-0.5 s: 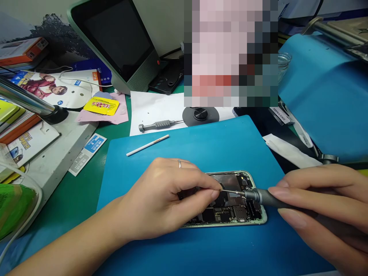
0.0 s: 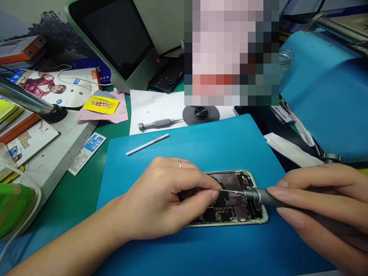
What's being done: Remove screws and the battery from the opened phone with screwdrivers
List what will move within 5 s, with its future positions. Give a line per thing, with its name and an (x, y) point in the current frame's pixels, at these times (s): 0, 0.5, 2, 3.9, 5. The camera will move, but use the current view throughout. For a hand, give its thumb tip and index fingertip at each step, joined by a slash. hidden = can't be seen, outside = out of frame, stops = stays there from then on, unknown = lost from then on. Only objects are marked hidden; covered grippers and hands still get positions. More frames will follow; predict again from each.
gray precision screwdriver: hidden hidden (274, 203) (288, 193) (242, 148)
left hand: (214, 191)/(221, 196) (211, 194)/(216, 199) (212, 192)/(218, 199) (209, 186)/(217, 191) (192, 160)/(197, 167)

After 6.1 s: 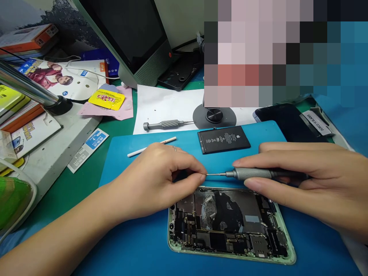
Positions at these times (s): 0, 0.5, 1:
left hand: (198, 174)/(206, 184) (197, 175)/(205, 185) (211, 185)/(217, 167)

